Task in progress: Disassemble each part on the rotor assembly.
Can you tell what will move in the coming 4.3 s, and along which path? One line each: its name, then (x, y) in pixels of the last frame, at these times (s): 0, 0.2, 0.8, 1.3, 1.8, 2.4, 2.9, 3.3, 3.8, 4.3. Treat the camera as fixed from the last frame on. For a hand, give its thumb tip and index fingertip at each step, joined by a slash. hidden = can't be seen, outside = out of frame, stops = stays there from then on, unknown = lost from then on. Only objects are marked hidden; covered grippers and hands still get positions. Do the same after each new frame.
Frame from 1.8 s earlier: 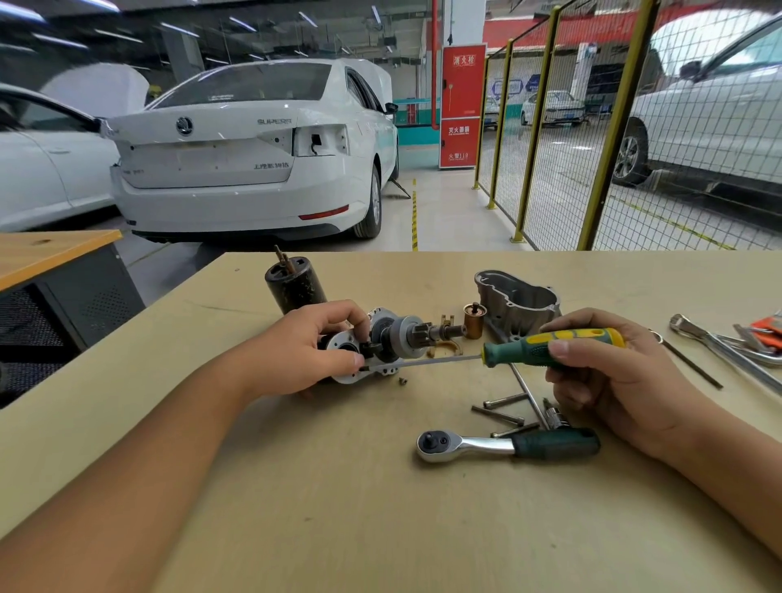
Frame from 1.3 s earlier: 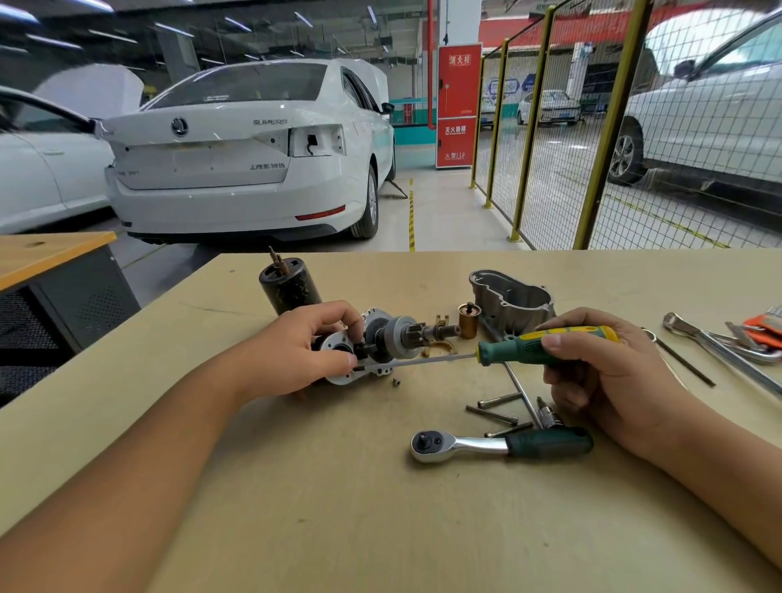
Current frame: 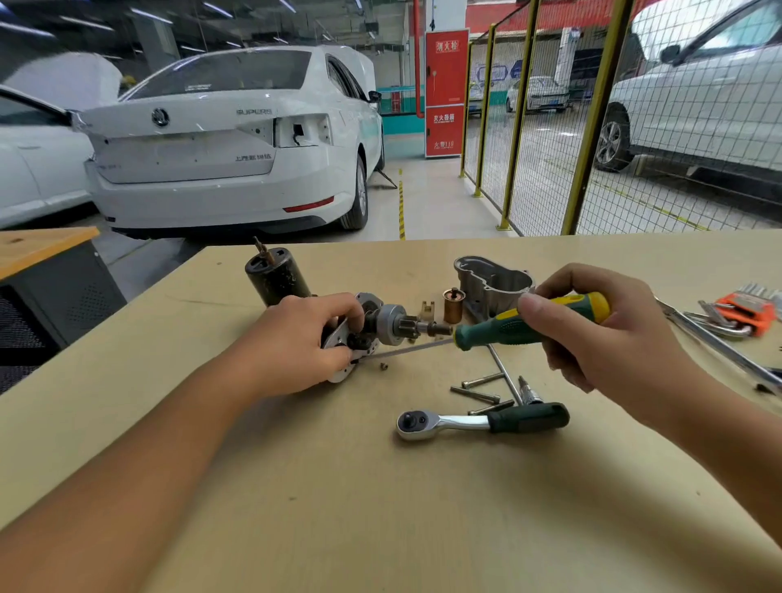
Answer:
pinion drive assembly with metal plate: (375, 324) (371, 320) (367, 317) (359, 319) (361, 322) (360, 324) (362, 324) stops
left hand: (350, 349)/(360, 329) (347, 345)/(358, 326) (356, 398)/(364, 309) (342, 391)/(348, 292) (341, 388)/(347, 290) (336, 389)/(343, 296) (344, 391)/(348, 292) (347, 392)/(351, 288) stops
right hand: (530, 300)/(528, 304) (517, 321)/(530, 311) (520, 331)/(513, 313) (530, 327)/(521, 306) (537, 299)/(527, 314) (537, 334)/(523, 309) (545, 330)/(535, 289) (545, 325)/(534, 294) (545, 343)/(535, 298) (545, 338)/(532, 302)

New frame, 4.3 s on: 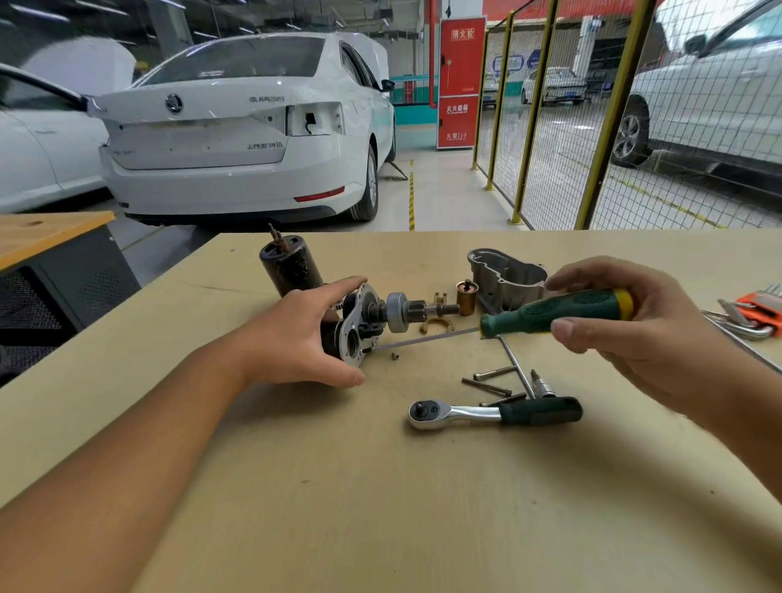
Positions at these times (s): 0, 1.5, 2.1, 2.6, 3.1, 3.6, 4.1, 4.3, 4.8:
green and yellow screwdriver: (512, 322) (509, 328) (509, 330) (506, 336) (506, 342) (503, 327) (498, 329) (498, 336) (500, 330)
right hand: (563, 331)/(549, 294) (559, 314)/(547, 290) (552, 310)/(536, 298) (547, 298)/(530, 310) (544, 331)/(536, 311) (548, 330)/(543, 304) (534, 312)/(521, 300) (535, 313)/(521, 300) (543, 336)/(533, 302)

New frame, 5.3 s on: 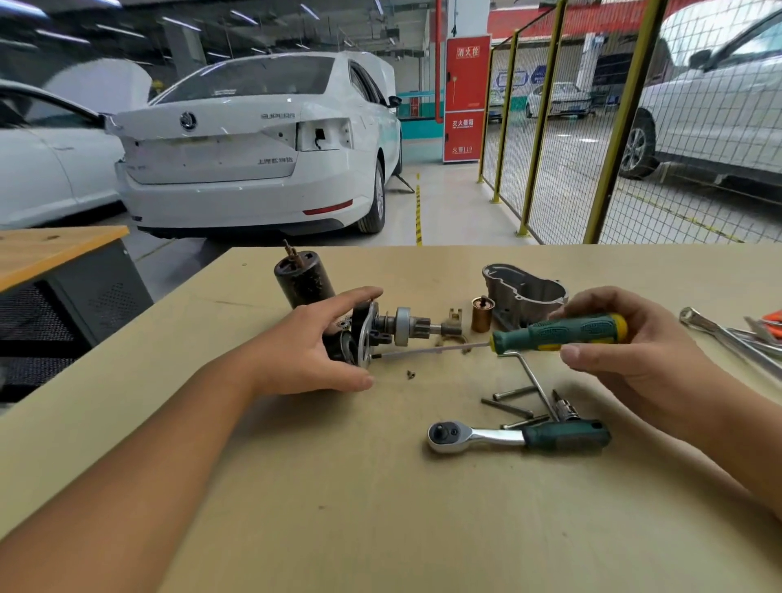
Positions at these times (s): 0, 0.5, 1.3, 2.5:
green and yellow screwdriver: (518, 340) (520, 354) (512, 360) (596, 285)
short black solenoid cylinder: (338, 347) (344, 352) (338, 357) (314, 354)
small screw: (376, 356) (377, 358) (371, 366) (361, 414)
left hand: (373, 386)/(388, 291) (373, 383)/(395, 295) (367, 398)/(379, 293) (329, 392)/(327, 350)
right hand: (572, 361)/(566, 321) (563, 374)/(550, 332) (561, 380)/(549, 346) (632, 297)/(639, 295)

